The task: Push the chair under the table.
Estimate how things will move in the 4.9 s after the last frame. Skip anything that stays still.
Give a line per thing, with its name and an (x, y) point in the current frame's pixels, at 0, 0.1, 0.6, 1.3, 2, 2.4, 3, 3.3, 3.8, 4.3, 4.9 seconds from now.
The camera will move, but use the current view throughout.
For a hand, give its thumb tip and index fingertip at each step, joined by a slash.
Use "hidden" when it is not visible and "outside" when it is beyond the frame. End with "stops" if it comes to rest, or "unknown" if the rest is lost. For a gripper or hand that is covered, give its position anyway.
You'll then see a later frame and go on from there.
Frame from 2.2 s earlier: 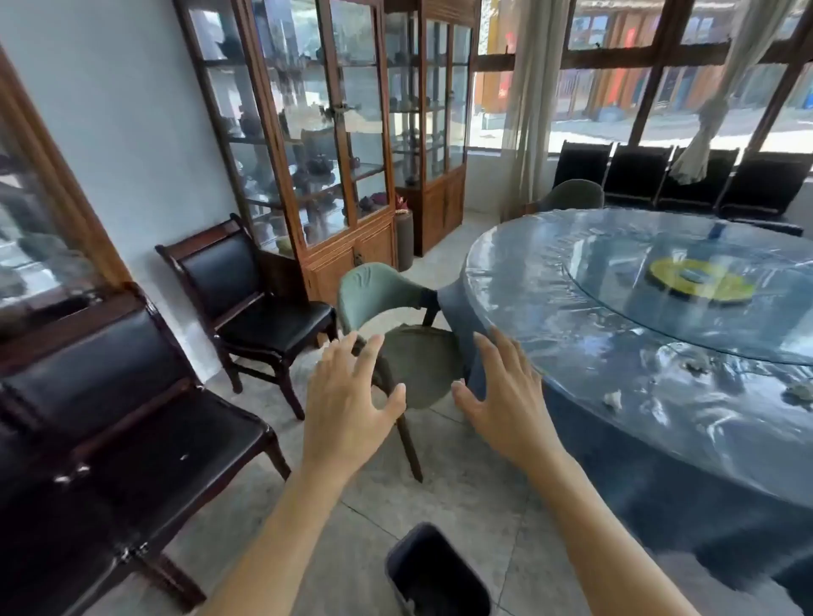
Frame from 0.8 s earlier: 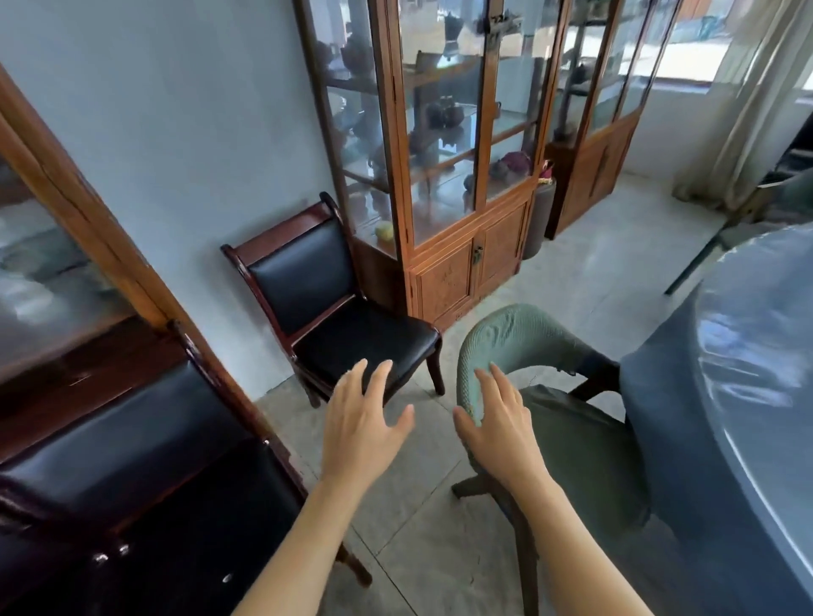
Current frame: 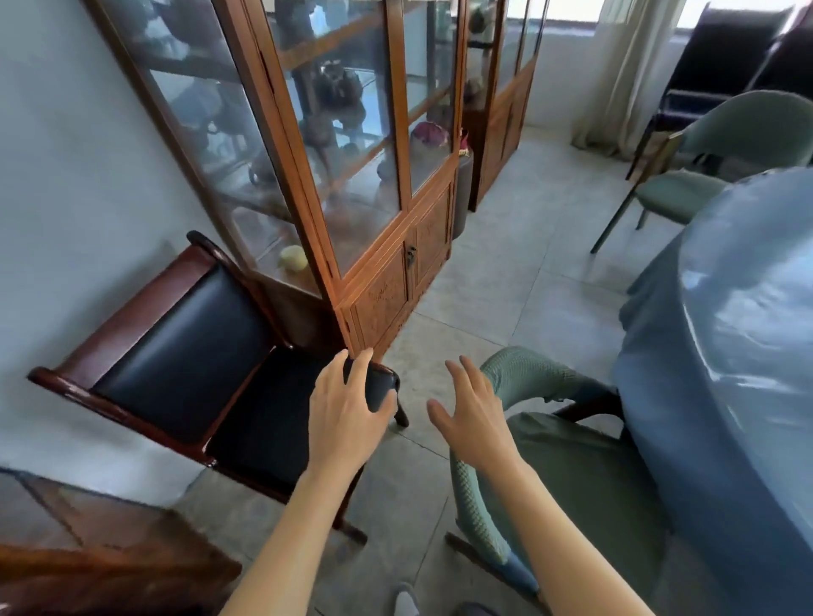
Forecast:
green upholstered wooden armchair: (559, 464) (559, 464) (559, 464) (535, 479) (528, 481) (529, 491) (536, 554) (552, 604) outside outside outside
left hand: (391, 389)/(365, 350) (406, 372)/(384, 334) (510, 339)/(500, 309) (490, 386)/(481, 367) (486, 393)/(485, 377) (482, 403)/(480, 388) (471, 504)/(463, 482) (479, 594)/(468, 565) outside outside/(507, 578) outside/(534, 574)
right hand: (431, 398)/(450, 361) (444, 384)/(464, 351) (535, 373)/(562, 363) (478, 454)/(452, 448) (463, 446)/(464, 463) (460, 460)/(464, 476) (468, 601)/outside outside outside outside outside

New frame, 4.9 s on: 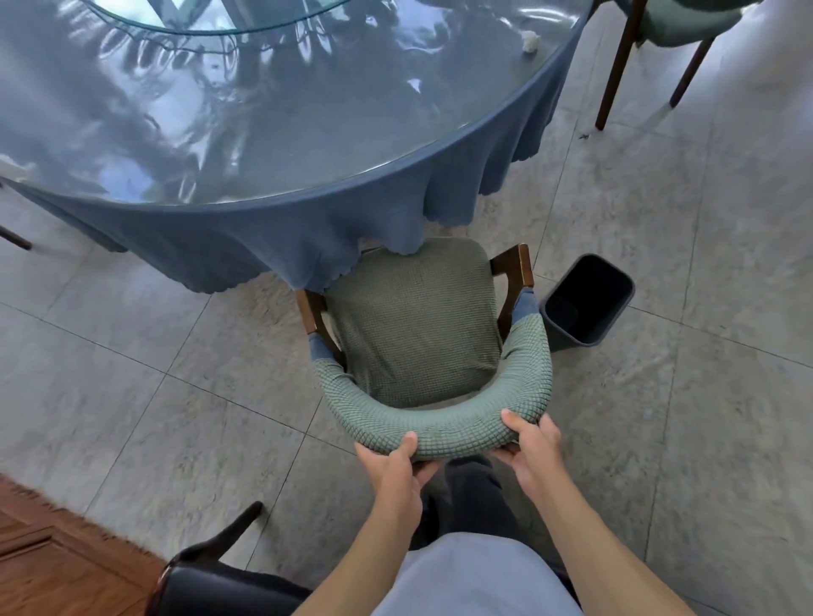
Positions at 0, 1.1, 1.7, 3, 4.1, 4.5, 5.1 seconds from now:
green upholstered wooden armchair: (424, 345) (405, 259) (384, 229) (392, 194) (283, 149) hidden hidden
left hand: (418, 439)/(373, 422) (396, 283)/(358, 298) (360, 221)/(328, 236) (346, 184)/(316, 199) (95, 104)/(6, 75) outside outside
right hand: (501, 417)/(511, 402) (460, 258)/(466, 256) (423, 206)/(431, 206) (439, 158)/(450, 161) (134, 69)/(104, 17) outside outside

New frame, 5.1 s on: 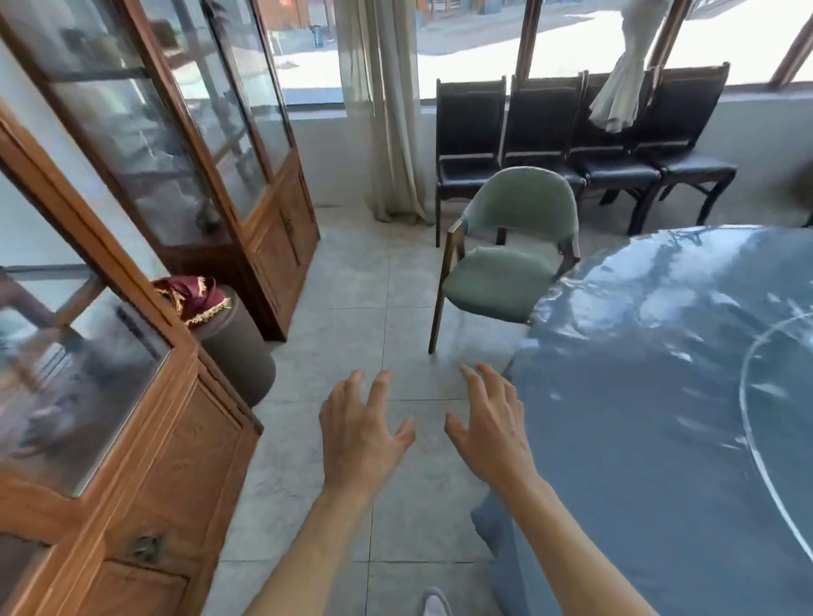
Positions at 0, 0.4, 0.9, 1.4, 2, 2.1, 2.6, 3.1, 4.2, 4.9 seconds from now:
left hand: (413, 422)/(384, 374) (395, 301)/(375, 267) (356, 205)/(342, 183) (367, 159)/(358, 142) (400, 122)/(397, 108) (407, 118)/(405, 104) (454, 107)/(459, 95) (530, 108)/(543, 99) (539, 163)/(550, 167) (549, 182)/(567, 192)
right hand: (450, 417)/(468, 371) (421, 300)/(433, 271) (374, 201)/(385, 180) (382, 161)/(392, 147) (414, 126)/(424, 115) (421, 122)/(432, 112) (465, 111)/(479, 105) (534, 117)/(550, 115) (524, 165)/(515, 169) (511, 181)/(501, 186)

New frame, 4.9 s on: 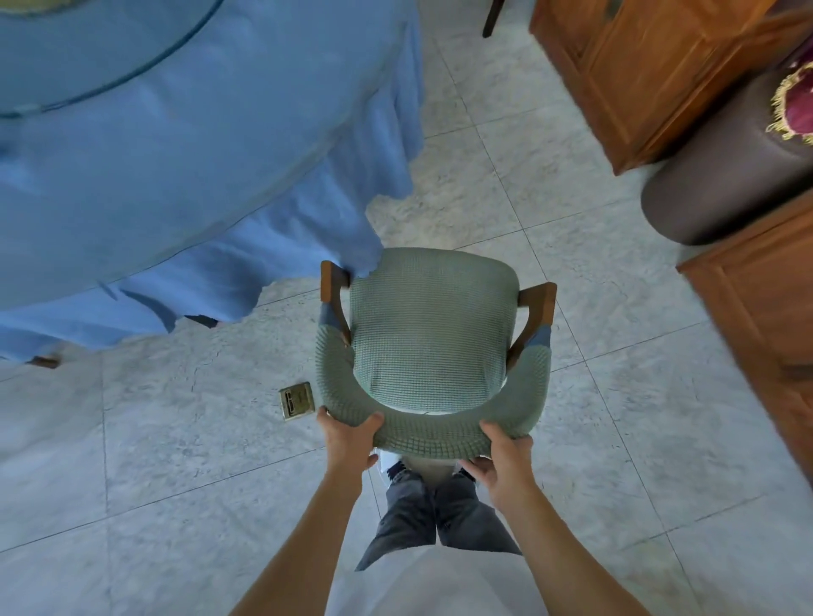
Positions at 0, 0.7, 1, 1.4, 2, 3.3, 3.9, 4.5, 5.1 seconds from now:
green upholstered wooden armchair: (432, 353) (447, 342) (466, 330) (483, 304) (505, 268) (509, 241) (479, 243) (428, 236) (400, 234)
left hand: (380, 416)/(336, 402) (416, 420)/(386, 402) (474, 407)/(440, 399) (541, 364)/(502, 362) (613, 282)/(578, 293) (656, 215)/(634, 231) (616, 210)/(602, 222) (531, 190)/(510, 207) (471, 179)/(450, 199)
right hand: (477, 427)/(496, 428) (518, 410)/(524, 402) (571, 381)/(569, 375) (615, 320)/(615, 317) (664, 224)/(656, 220) (678, 165)/(659, 155) (640, 153)/(623, 150) (551, 136)/(540, 133) (497, 130)/(489, 131)

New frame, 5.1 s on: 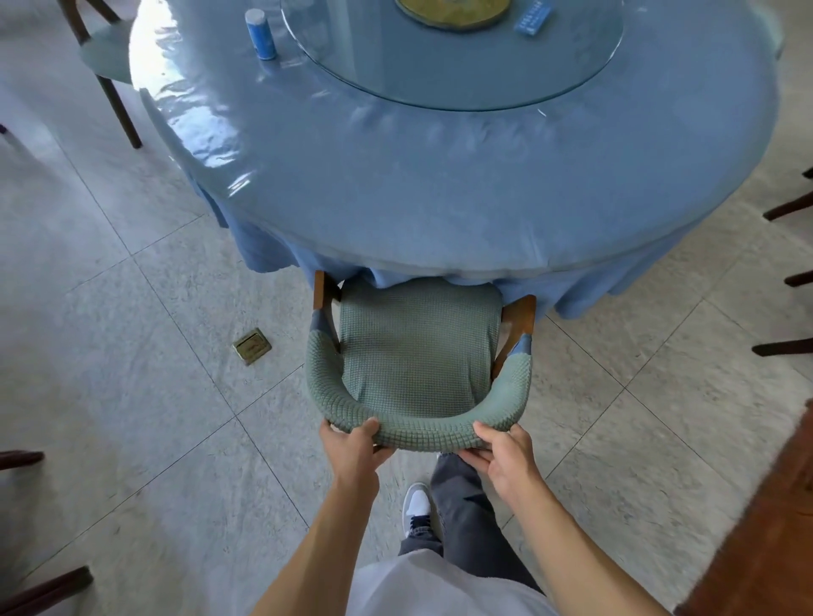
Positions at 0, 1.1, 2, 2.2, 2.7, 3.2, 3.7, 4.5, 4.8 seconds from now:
green upholstered wooden armchair: (419, 366) (406, 359) (408, 356) (407, 350) (396, 323) stops
left hand: (376, 424)/(345, 410) (384, 268)/(359, 268) (382, 266)/(354, 268) (381, 253)/(343, 240) (292, 145)/(245, 105) (38, 112)/outside outside outside outside
right hand: (472, 428)/(477, 418) (466, 281)/(470, 281) (466, 274)/(472, 281) (481, 277)/(483, 285) (335, 128)/(337, 90) (79, 87)/(70, 45) outside outside outside

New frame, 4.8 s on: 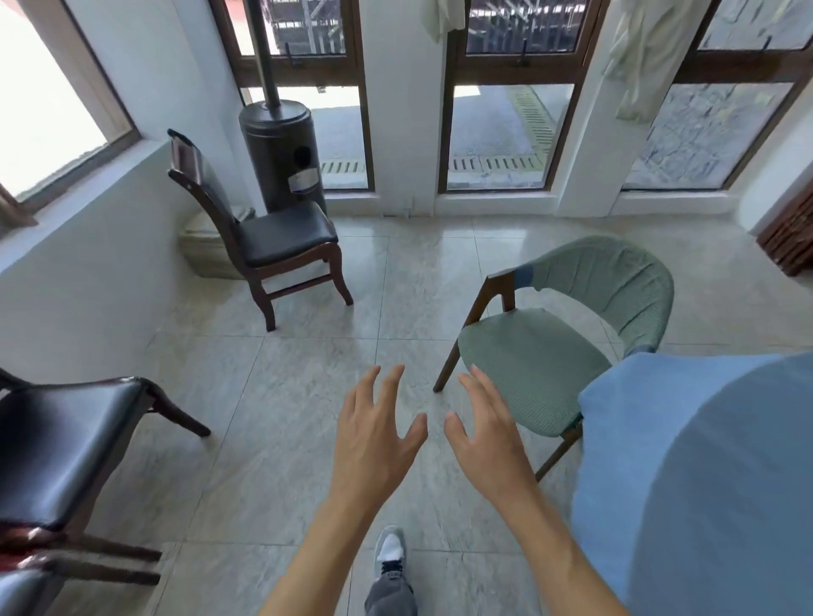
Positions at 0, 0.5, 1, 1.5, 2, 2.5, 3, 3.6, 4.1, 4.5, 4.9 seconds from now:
left hand: (423, 414)/(399, 365) (402, 246)/(387, 215) (426, 170)/(417, 151) (451, 130)/(447, 115) (513, 109)/(515, 98) (611, 119)/(619, 111) (711, 135)/(730, 128) (799, 178)/outside (739, 228)/(765, 243) (675, 253)/(683, 273) (654, 261)/(670, 287)
right hand: (450, 410)/(457, 372) (425, 249)/(435, 225) (445, 177)/(454, 164) (469, 138)/(480, 127) (524, 111)/(541, 113) (626, 123)/(645, 122) (719, 144)/(744, 145) (782, 184)/(795, 200) (703, 226)/(690, 237) (625, 218)/(602, 224) (605, 232)/(581, 230)

